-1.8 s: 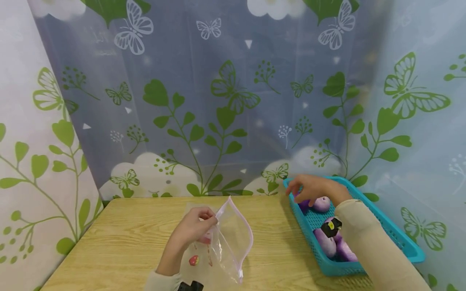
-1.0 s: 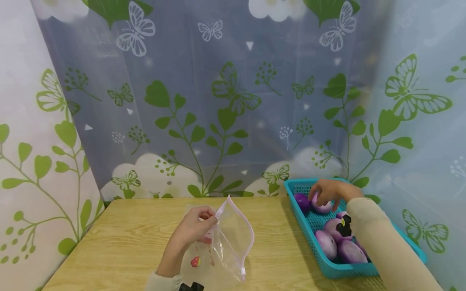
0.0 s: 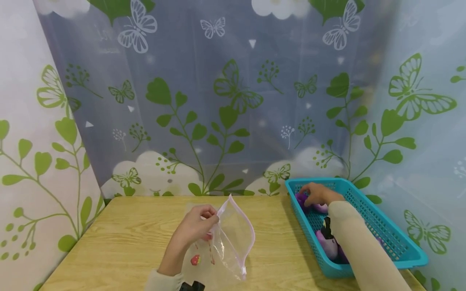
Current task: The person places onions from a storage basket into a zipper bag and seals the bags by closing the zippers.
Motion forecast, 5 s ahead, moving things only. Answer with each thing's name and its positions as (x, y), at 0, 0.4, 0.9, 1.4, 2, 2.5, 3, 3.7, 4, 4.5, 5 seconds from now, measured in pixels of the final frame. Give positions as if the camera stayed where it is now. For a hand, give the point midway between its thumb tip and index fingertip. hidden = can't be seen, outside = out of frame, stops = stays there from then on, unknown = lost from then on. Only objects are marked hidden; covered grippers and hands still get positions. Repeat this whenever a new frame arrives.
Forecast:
purple and white onion: (303, 200) (304, 200) (305, 203) (309, 207) (311, 210) (311, 207) (310, 197) (306, 193) (295, 191) (278, 197) (264, 202)
right hand: (299, 197) (298, 198) (297, 198) (296, 203) (298, 204) (297, 198) (299, 187) (293, 183) (285, 182) (267, 187) (254, 192)

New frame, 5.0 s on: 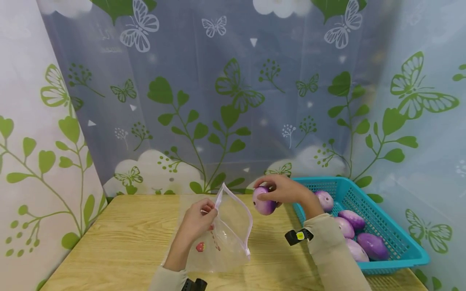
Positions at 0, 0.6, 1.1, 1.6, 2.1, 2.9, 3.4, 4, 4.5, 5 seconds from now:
purple and white onion: (265, 200) (251, 204) (242, 209) (239, 211) (235, 222) (219, 226) stops
pale purple onion: (323, 201) (323, 201) (323, 201) (323, 201) (323, 201) (323, 201) (323, 201) (323, 201) (322, 200) (314, 207)
right hand: (255, 191) (241, 196) (234, 202) (231, 204) (231, 207) (245, 196) (276, 183) (311, 191) (314, 191) (311, 195)

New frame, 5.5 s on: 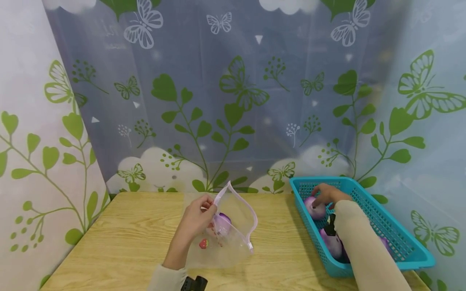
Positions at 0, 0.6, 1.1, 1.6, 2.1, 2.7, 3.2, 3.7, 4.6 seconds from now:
pale purple onion: (315, 208) (314, 208) (314, 196) (310, 189) (305, 188) (295, 192) (285, 197) (274, 198) (247, 208)
right hand: (309, 197) (305, 198) (308, 188) (302, 180) (297, 180) (288, 183) (278, 188) (268, 190) (243, 200)

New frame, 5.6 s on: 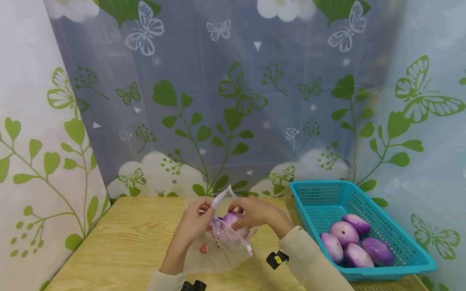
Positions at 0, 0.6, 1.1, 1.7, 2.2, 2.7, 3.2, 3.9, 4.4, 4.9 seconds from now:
pale purple onion: (234, 226) (235, 226) (225, 233) (222, 241) stops
right hand: (232, 217) (235, 214) (231, 220) (230, 223) (246, 202) (281, 193) (321, 200) (341, 212) (344, 214) (341, 211)

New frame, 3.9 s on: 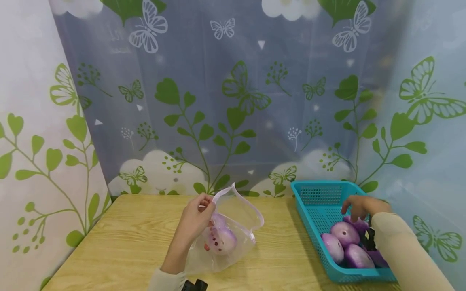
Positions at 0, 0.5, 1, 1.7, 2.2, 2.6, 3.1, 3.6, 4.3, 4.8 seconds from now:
dark purple onion: (356, 224) (357, 223) (355, 220) (353, 212) (338, 201) (327, 198) (316, 197) (301, 195) (278, 196) (262, 201)
right hand: (343, 213) (345, 215) (342, 212) (340, 203) (328, 193) (316, 190) (307, 189) (294, 187) (272, 189) (256, 194)

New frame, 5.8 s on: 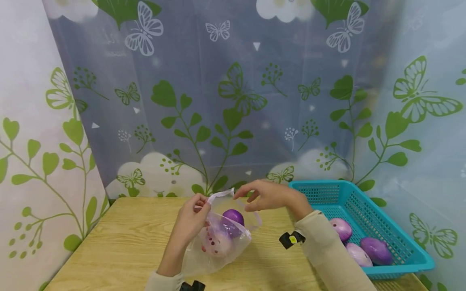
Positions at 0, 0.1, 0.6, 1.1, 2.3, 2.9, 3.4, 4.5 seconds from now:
right hand: (239, 202) (240, 202) (249, 200) (263, 201) (298, 202) (313, 204) (322, 207) (328, 217)

